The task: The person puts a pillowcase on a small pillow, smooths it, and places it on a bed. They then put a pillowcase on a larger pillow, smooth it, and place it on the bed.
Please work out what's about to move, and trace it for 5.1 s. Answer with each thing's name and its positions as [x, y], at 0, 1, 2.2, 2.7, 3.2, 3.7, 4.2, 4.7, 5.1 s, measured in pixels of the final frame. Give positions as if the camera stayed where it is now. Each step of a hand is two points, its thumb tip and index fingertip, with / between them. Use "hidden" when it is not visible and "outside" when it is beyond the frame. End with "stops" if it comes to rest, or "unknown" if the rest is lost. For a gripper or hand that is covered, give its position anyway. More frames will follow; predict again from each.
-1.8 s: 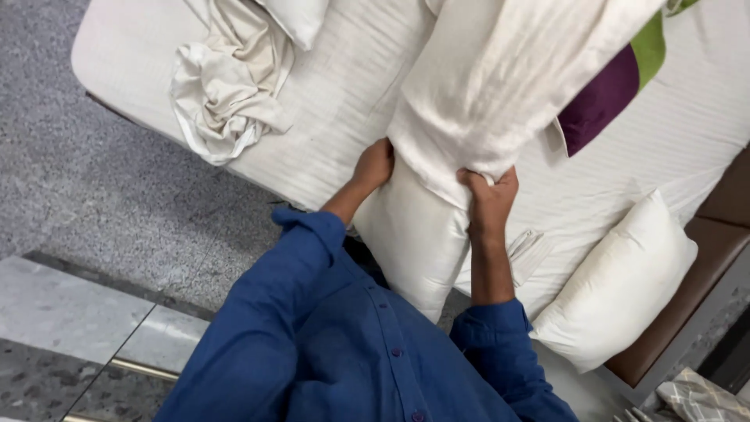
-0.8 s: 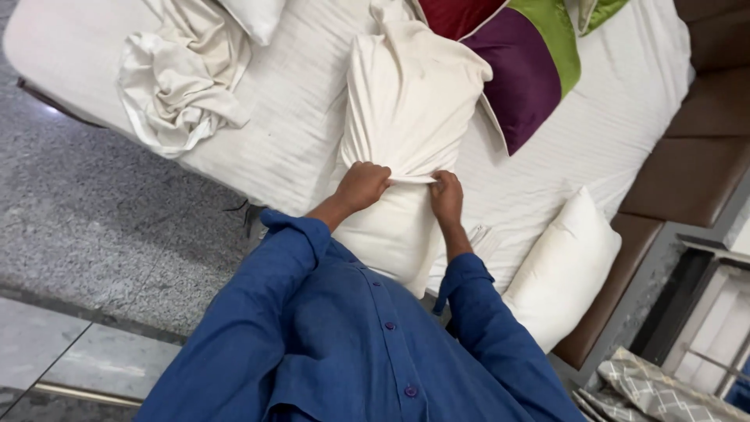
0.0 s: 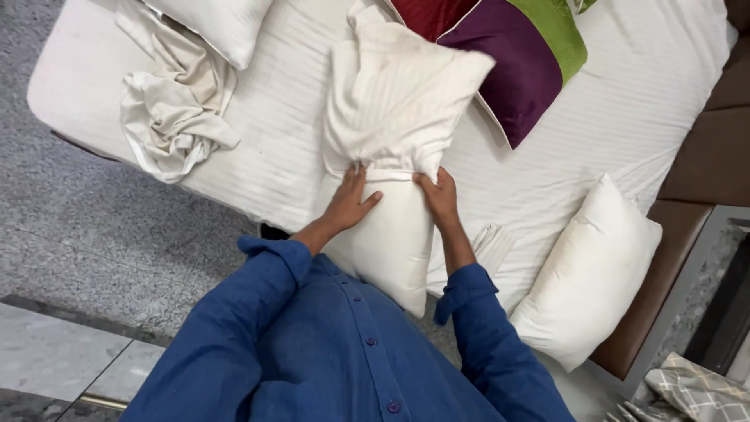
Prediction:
off-white pillow: [389, 223] [335, 180] [312, 152] [308, 162] [306, 169] [310, 177] [310, 187] [308, 195] [318, 175]
cream striped pillowcase: [398, 100] [353, 67] [343, 43] [340, 51] [352, 63] [347, 56] [336, 65] [328, 72] [328, 47]
left hand: [382, 195]/[363, 161] [289, 189]/[271, 162] [284, 92]/[286, 95] [281, 115]/[289, 108] [282, 118]/[273, 101] [279, 118]/[266, 102] [245, 150]/[245, 141] [242, 167]/[238, 158] [244, 123]/[251, 119]
right hand: [416, 175]/[416, 168] [392, 193]/[397, 178] [371, 123]/[373, 124] [372, 125]/[377, 120] [370, 157]/[381, 154] [368, 127]/[394, 129] [385, 162]/[389, 155] [365, 184]/[379, 173] [375, 138]/[384, 133]

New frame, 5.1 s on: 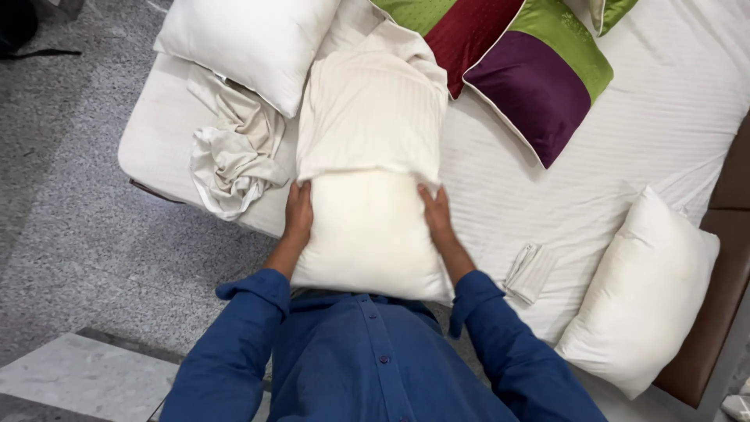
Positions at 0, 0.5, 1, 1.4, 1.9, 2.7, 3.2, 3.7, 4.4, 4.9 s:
off-white pillow: [368, 220] [371, 246] [376, 247] [376, 259] [372, 254] [371, 256] [406, 232] [327, 242] [327, 251] [326, 237]
cream striped pillowcase: [373, 111] [375, 139] [382, 138] [384, 154] [373, 144] [358, 158] [411, 102] [339, 116] [337, 128] [335, 118]
left hand: [306, 181]/[309, 177] [309, 216]/[310, 219] [326, 210]/[320, 203] [306, 211]/[310, 217] [318, 213]/[318, 203] [315, 235]/[298, 233] [348, 207]/[345, 202] [306, 194]/[293, 172] [306, 223]/[300, 216] [298, 204]/[286, 177]
right hand: [418, 184]/[424, 178] [425, 218]/[423, 216] [435, 214]/[427, 215] [430, 235]/[430, 232] [427, 218]/[423, 210] [414, 222]/[422, 216] [426, 167]/[442, 144] [342, 217]/[341, 192] [366, 220]/[366, 212] [390, 195]/[389, 188]

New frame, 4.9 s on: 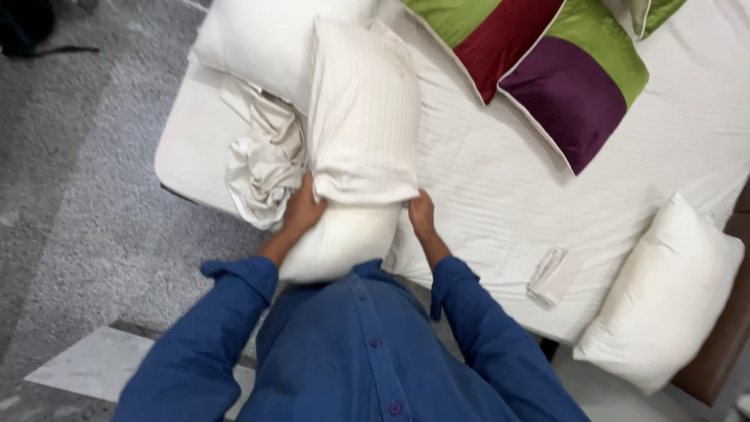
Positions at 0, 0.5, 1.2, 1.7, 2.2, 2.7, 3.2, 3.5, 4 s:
off-white pillow: [348, 232] [395, 211] [392, 247] [395, 251] [391, 248] [408, 263] [407, 264] [412, 268] [424, 272]
cream striped pillowcase: [363, 113] [412, 88] [407, 147] [423, 153] [415, 148] [420, 160] [419, 162] [420, 161] [437, 164]
left hand: [323, 199]/[312, 170] [350, 157]/[356, 133] [350, 189]/[355, 179] [343, 204]/[346, 195] [342, 193]/[340, 191] [367, 225]/[353, 233] [350, 234]/[351, 223] [357, 236]/[359, 239] [403, 220]/[402, 213]
right hand: [414, 192]/[413, 184] [496, 152]/[479, 156] [463, 231]/[459, 224] [465, 246]/[472, 236] [460, 246]/[452, 247] [486, 247]/[471, 245] [463, 228]/[463, 230] [477, 226]/[475, 237] [459, 251]/[475, 215]

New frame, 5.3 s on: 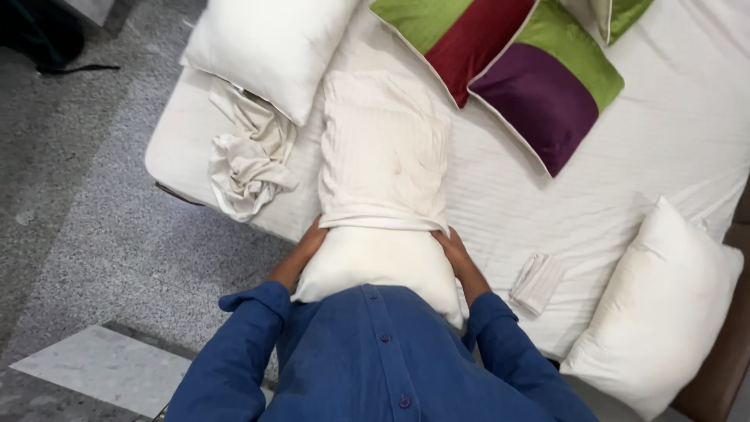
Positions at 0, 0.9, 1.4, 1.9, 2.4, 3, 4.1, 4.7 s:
off-white pillow: [379, 256] [381, 267] [380, 262] [410, 263] [340, 272] [355, 261] [372, 270] [376, 274]
cream striped pillowcase: [384, 152] [385, 164] [384, 160] [419, 138] [351, 138] [348, 138] [381, 149] [375, 156]
left hand: [333, 215]/[338, 206] [318, 249]/[318, 221] [322, 251]/[319, 219] [357, 245]/[354, 230] [311, 244]/[292, 220] [316, 238]/[302, 214] [333, 246]/[332, 242] [345, 251]/[324, 223]
right hand: [431, 227]/[438, 221] [454, 244]/[452, 233] [438, 245]/[436, 238] [444, 202]/[460, 201] [340, 250]/[336, 218] [406, 218]/[402, 220] [419, 247]/[421, 248] [416, 238]/[431, 236]

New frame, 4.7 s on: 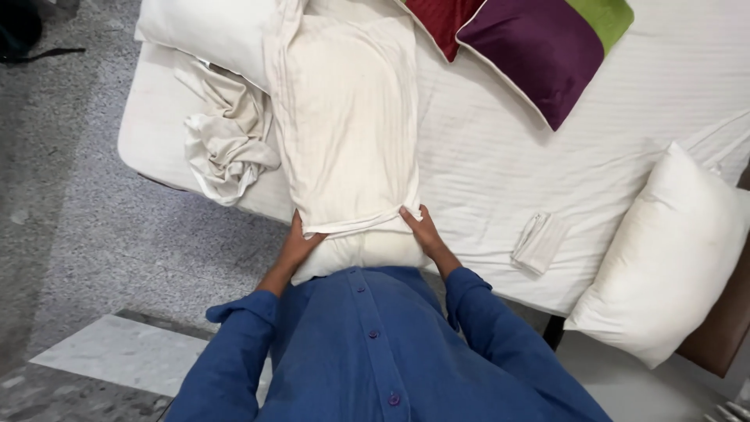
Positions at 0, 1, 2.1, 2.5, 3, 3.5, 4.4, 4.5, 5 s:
off-white pillow: [363, 249] [368, 244] [330, 232] [339, 203] [314, 228] [304, 242] [270, 178] [277, 165] [305, 168]
cream striped pillowcase: [349, 123] [383, 137] [356, 127] [359, 107] [339, 134] [335, 146] [272, 92] [279, 83] [309, 101]
left hand: [328, 229]/[304, 201] [312, 222]/[300, 212] [276, 202]/[278, 197] [267, 156]/[278, 156] [234, 169]/[242, 164] [221, 211]/[229, 188] [138, 163]/[128, 145] [142, 165]/[123, 152] [242, 201]/[237, 173]
right hand: [401, 208]/[419, 203] [429, 218]/[430, 200] [368, 235]/[399, 213] [419, 219]/[433, 215] [421, 249]/[436, 245] [385, 285]/[394, 272] [417, 241]/[433, 216] [427, 233]/[446, 210] [436, 212]/[448, 192]

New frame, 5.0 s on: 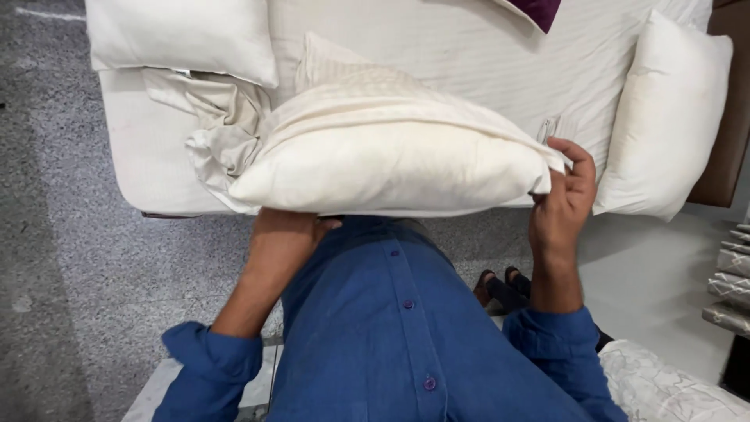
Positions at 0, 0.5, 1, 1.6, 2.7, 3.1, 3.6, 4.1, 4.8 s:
off-white pillow: [393, 168] [396, 168] [364, 200] [366, 185] [460, 197] [470, 208] [455, 219] [404, 214] [415, 214]
cream striped pillowcase: [375, 96] [377, 96] [374, 132] [362, 121] [422, 149] [427, 147] [403, 164] [400, 173] [393, 169]
left hand: [335, 222]/[315, 196] [309, 233]/[333, 206] [326, 226]/[327, 195] [338, 249]/[337, 227] [338, 216]/[324, 217] [411, 268]/[401, 198] [428, 289]/[460, 244] [356, 270]/[339, 254] [332, 222]/[346, 197]
right hand: [549, 166]/[555, 142] [560, 167]/[563, 157] [384, 241]/[369, 237] [369, 233]/[361, 225] [515, 256]/[539, 255] [503, 246]/[536, 248] [513, 238]/[530, 222] [494, 211]/[504, 220] [467, 268]/[483, 185]

